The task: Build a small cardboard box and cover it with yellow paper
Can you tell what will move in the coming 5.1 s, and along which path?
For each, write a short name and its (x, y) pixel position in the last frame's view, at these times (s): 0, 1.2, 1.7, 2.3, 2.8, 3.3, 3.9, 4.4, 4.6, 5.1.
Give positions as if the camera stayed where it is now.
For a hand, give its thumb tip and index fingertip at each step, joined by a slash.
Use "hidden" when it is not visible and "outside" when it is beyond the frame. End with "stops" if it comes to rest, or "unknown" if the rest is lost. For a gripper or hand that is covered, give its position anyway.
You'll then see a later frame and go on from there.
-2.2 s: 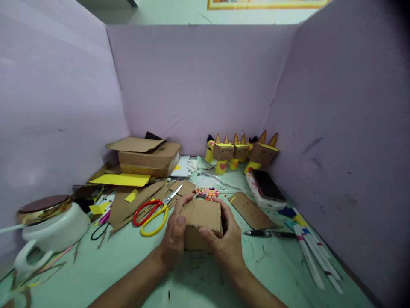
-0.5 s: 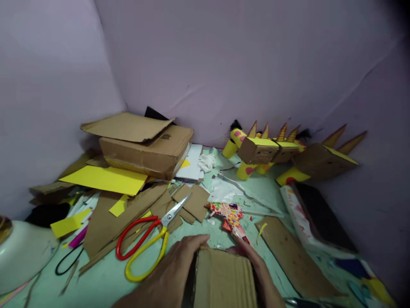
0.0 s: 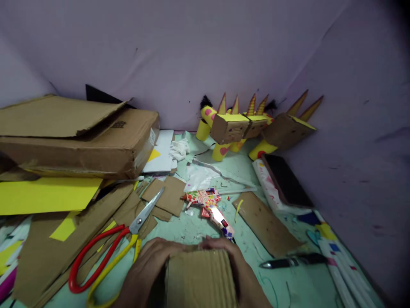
small cardboard box: (197, 281) (189, 282) (192, 284) (184, 301) (183, 280) (190, 269) (199, 289) (190, 273) (194, 276) (196, 272)
left hand: (180, 279)/(185, 251) outside/(175, 237) outside/(162, 225) outside/(167, 224) (149, 264)/(174, 241) (151, 271)/(171, 254) outside/(176, 257) outside/(171, 235) outside/(173, 239) outside/(178, 237)
right hand: (209, 278)/(204, 238) outside/(207, 230) outside/(232, 226) outside/(206, 260) outside/(213, 240) (224, 300)/(215, 241) outside/(207, 245) (206, 303)/(200, 236) outside/(206, 238) (209, 248)/(209, 243)

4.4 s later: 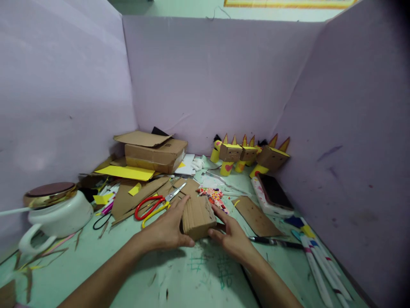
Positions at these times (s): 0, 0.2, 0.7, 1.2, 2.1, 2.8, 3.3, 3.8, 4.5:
small cardboard box: (199, 217) (201, 217) (202, 218) (202, 217) (202, 216) (196, 212) (198, 211) (201, 210) (201, 208)
left hand: (194, 244)/(191, 195) (197, 245)/(192, 196) (198, 241)/(195, 195) (195, 246)/(191, 192) (194, 238)/(195, 196) (198, 213)/(184, 188) (180, 191)/(187, 193) (189, 194)/(191, 189) (195, 214)/(203, 206)
right hand: (206, 230)/(206, 202) (204, 230)/(210, 202) (211, 203)/(211, 207) (208, 225)/(213, 194) (199, 232)/(214, 194) (200, 231)/(210, 195) unknown

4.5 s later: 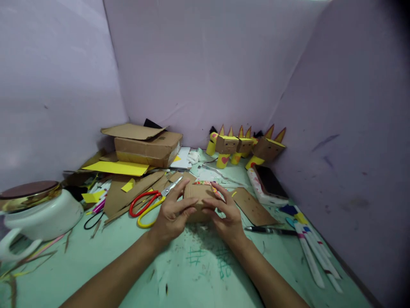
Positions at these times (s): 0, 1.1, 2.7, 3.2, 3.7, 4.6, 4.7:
left hand: (193, 208)/(200, 200) (184, 186)/(191, 182) unknown

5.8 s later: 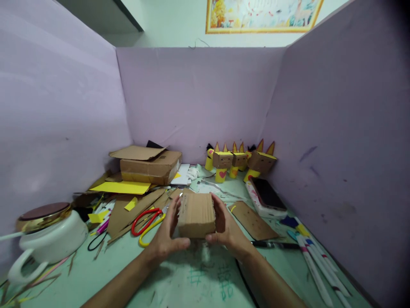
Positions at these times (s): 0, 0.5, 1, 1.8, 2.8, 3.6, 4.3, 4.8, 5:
small cardboard box: (197, 215) (196, 220) (196, 224) (195, 221) (194, 224) (191, 224) stops
left hand: (189, 240)/(178, 195) (196, 245)/(182, 201) (193, 237)/(190, 213) (193, 236)/(183, 203) (170, 217)/(173, 222) (186, 239)/(180, 202) (185, 216)/(180, 202) (185, 217)/(180, 203) (186, 218)/(183, 202)
right hand: (209, 241)/(209, 194) (196, 245)/(206, 197) (195, 248)/(205, 198) (196, 237)/(208, 196) (228, 206)/(227, 201) (202, 241)/(201, 207) (194, 222)/(206, 202) (198, 221)/(204, 202) (198, 223)/(205, 200)

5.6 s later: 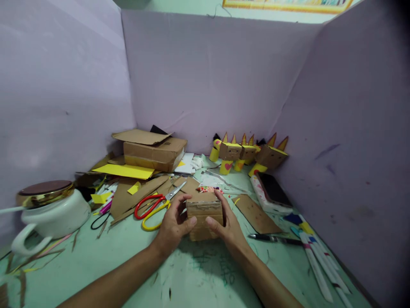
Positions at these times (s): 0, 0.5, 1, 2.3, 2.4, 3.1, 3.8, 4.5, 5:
small cardboard box: (204, 216) (199, 224) (196, 226) (202, 207) (202, 208) (197, 212) (202, 211) (208, 212) (217, 205)
left hand: (198, 219)/(190, 198) (192, 216)/(193, 205) (190, 204)/(188, 213) (191, 217)/(185, 192) (194, 220)/(184, 187) (195, 223)/(190, 193) (195, 230)/(190, 195) (192, 234)/(190, 189) (154, 215)/(165, 203)
right hand: (207, 217)/(214, 189) (200, 224)/(208, 192) (197, 227)/(207, 194) (204, 231)/(211, 193) (204, 233)/(209, 196) (205, 230)/(213, 188) (204, 227)/(211, 195) (205, 232)/(215, 191) (214, 221)/(222, 190)

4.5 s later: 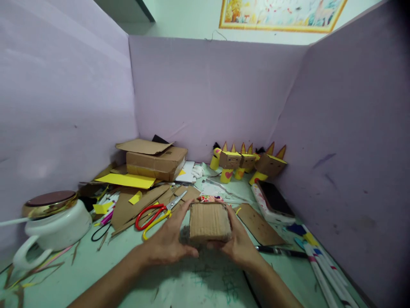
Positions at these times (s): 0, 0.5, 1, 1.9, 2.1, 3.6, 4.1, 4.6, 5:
small cardboard box: (209, 222) (219, 215) (222, 226) (230, 224) (228, 226) (222, 229) (217, 237) (226, 225) (206, 215)
red and yellow scissors: (161, 213) (166, 212) (161, 203) (175, 224) (179, 220) hidden (185, 227) (169, 217) (174, 217)
left hand: (193, 245)/(191, 199) (155, 225)/(166, 213) (162, 206)/(160, 199) (178, 225)/(184, 215) (170, 221)/(183, 209) unknown
right hand: (206, 244)/(216, 200) (216, 232)/(223, 200) (220, 245)/(225, 206) (233, 243)/(233, 201) (233, 246)/(232, 200) (231, 249)/(226, 209) (223, 254)/(222, 215) (227, 238)/(234, 209) (211, 245)/(208, 229)

